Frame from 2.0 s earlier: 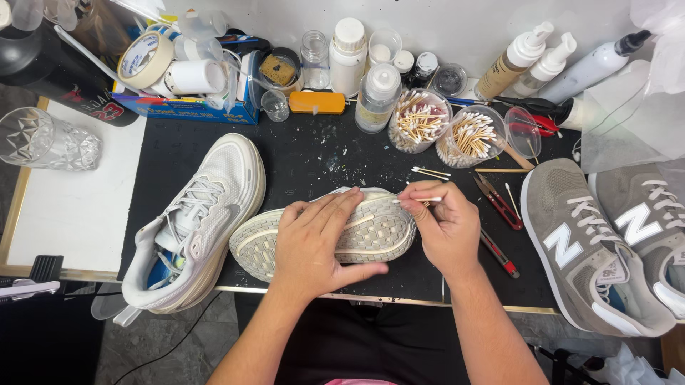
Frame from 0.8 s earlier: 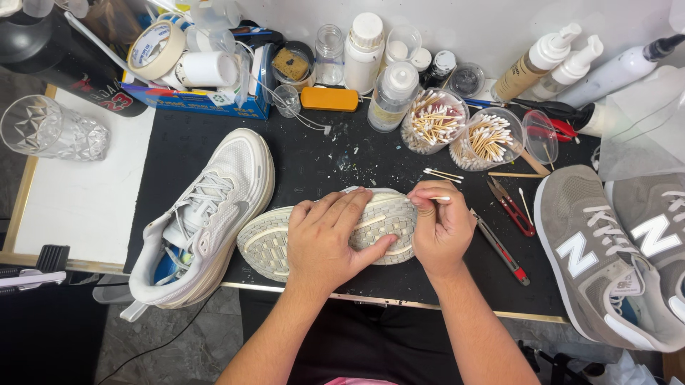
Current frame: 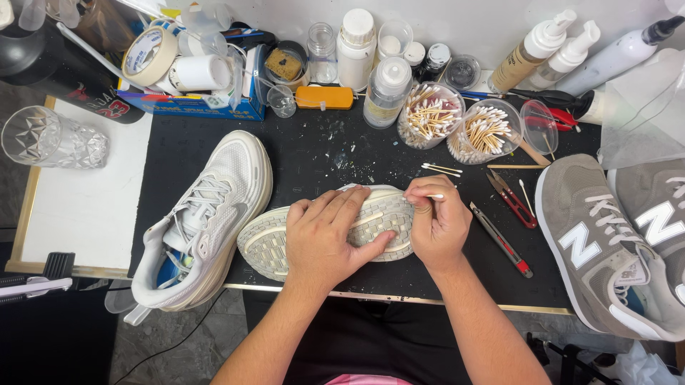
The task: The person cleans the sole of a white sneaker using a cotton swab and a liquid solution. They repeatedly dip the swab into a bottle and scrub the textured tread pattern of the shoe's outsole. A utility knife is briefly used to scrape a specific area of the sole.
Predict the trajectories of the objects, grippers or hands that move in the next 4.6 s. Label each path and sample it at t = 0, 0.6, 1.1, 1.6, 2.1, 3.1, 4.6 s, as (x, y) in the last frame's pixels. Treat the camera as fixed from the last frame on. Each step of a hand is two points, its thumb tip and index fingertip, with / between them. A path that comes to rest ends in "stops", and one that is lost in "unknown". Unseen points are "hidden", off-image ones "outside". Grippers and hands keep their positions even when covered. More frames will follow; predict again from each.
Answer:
wooden cotton swab: (426, 196) (431, 195) (432, 193) (441, 201) (433, 213) (433, 210) (429, 65)
right hand: (412, 189)/(416, 190) (416, 194)/(424, 191) (417, 191)/(425, 188) (425, 200)/(434, 196) (416, 211)/(426, 209) (418, 208)/(425, 206) (423, 62)/(428, 63)

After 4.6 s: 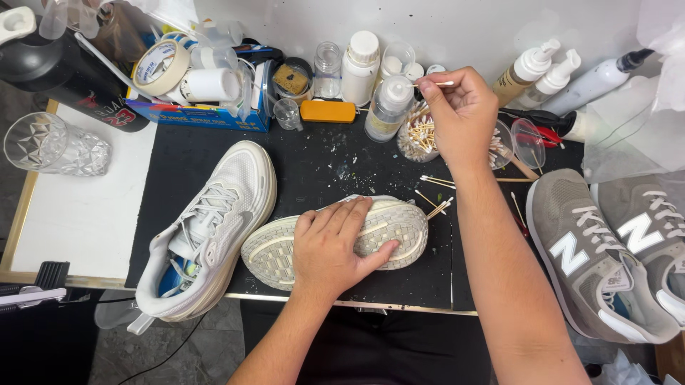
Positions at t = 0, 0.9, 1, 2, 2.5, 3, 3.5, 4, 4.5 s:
wooden cotton swab: (431, 84) (426, 217) (426, 217) (422, 216) (421, 217) (425, 224) (428, 220) (430, 216) (430, 214)
right hand: (426, 82)/(431, 83) (417, 220)/(426, 216) (416, 220)/(424, 215) (411, 216)/(420, 216) (409, 218)/(417, 220) (412, 223)/(420, 224) (418, 220)/(425, 222) (421, 218)/(431, 219) (419, 213)/(428, 214)

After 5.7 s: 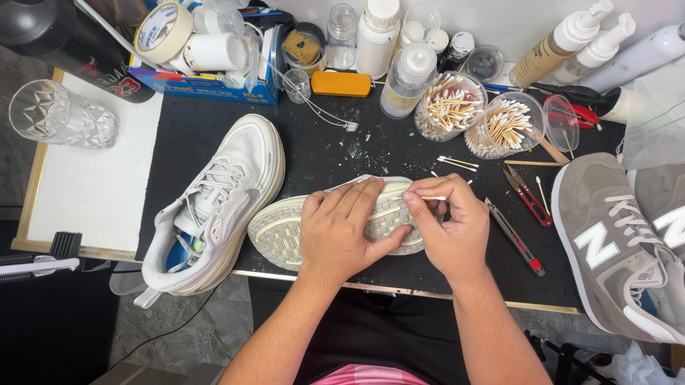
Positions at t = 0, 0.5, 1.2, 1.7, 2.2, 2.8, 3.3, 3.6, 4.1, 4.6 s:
wooden cotton swab: hidden hidden (466, 197) (466, 197) (466, 197) (466, 197) (473, 170) (466, 69) (460, 61) (427, 181)
left hand: (405, 224)/(379, 182) (407, 227)/(380, 183) (407, 225)/(381, 182) (408, 228)/(382, 185) (410, 223)/(382, 180) (410, 223)/(384, 180) (407, 226)/(380, 182) (406, 224)/(379, 183) (409, 226)/(377, 179) (398, 91)/(389, 60)
right hand: (407, 196)/(420, 199) (421, 202)/(433, 201) (460, 120)/(467, 113) (460, 136)/(469, 128) (541, 141)/(548, 133) (460, 199)/(457, 189) (471, 178)/(475, 172) (464, 74)/(467, 70) (454, 63)/(460, 64) (422, 179)/(418, 180)

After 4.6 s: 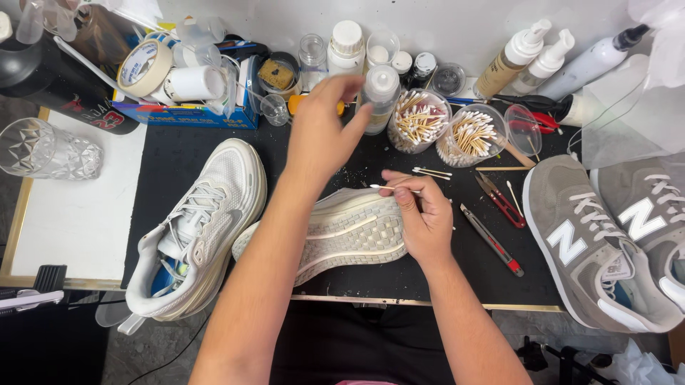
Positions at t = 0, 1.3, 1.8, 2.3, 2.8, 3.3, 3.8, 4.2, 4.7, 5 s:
white sneaker with grey treaded outsole: (324, 235) (333, 223) (332, 219) (331, 220) (332, 219) (331, 218) (331, 218) (331, 221) stops
wooden cotton swab: (396, 188) (405, 169) stops
left hand: (368, 109)/(358, 82) (395, 86)/(387, 61) (395, 85)/(386, 63) (395, 85)/(386, 61) (397, 81)/(389, 59) (398, 81)/(389, 59) (395, 79)/(388, 58) (395, 81)/(389, 60) (401, 79)/(388, 54) (323, 138)/(317, 135)
right hand: (397, 189)/(394, 190) (407, 171)/(402, 180) stops

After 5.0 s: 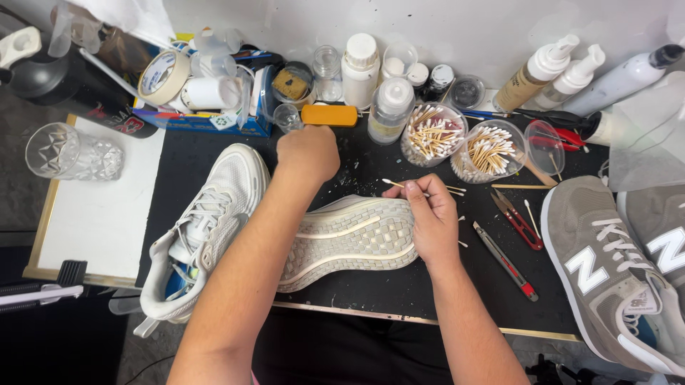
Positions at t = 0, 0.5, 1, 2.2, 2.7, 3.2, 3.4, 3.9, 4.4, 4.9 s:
white sneaker with grey treaded outsole: (330, 242) (325, 244) (315, 252) (307, 250) (306, 245) (306, 244) (307, 245) (308, 246) (307, 232) (308, 235)
wooden cotton swab: (406, 187) (409, 190) (438, 147) (400, 210) (382, 206) (382, 204) (383, 204) (394, 204) (390, 193) (399, 199)
left hand: (327, 150)/(322, 147) (325, 169)/(321, 164) (358, 289)/(326, 208) (342, 280)/(346, 205) (345, 280)/(344, 202) (345, 279)/(344, 202) (345, 278)/(344, 200) (345, 280)/(348, 202) (353, 285)/(347, 192) (358, 286)/(347, 194)
right hand: (410, 183)/(405, 195) (413, 185)/(409, 198) (431, 147)/(434, 151) (398, 209)/(407, 204) (376, 208)/(375, 203) (375, 203)/(375, 203) (376, 202)/(376, 202) (383, 202)/(385, 203) (378, 195)/(381, 194) (388, 199)/(388, 196)

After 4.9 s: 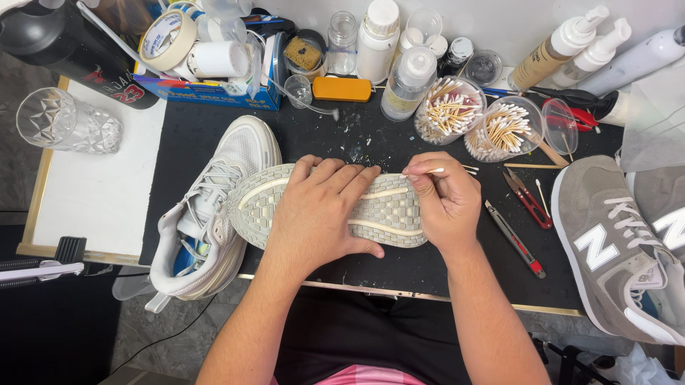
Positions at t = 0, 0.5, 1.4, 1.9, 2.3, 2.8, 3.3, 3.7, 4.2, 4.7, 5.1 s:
wooden cotton swab: (424, 173) (416, 181) (462, 82) (456, 63) (424, 178) (411, 188) (411, 187) (409, 184) (401, 189) (430, 185) (428, 184)
right hand: (413, 173)/(413, 170) (403, 181)/(407, 179) (448, 83)/(454, 80) (443, 60)/(452, 59) (409, 182)/(415, 173) (396, 184)/(403, 181) (396, 185)/(402, 182) (397, 181)/(402, 177) (389, 185)/(395, 183) (416, 183)/(422, 179) (413, 179)/(419, 177)

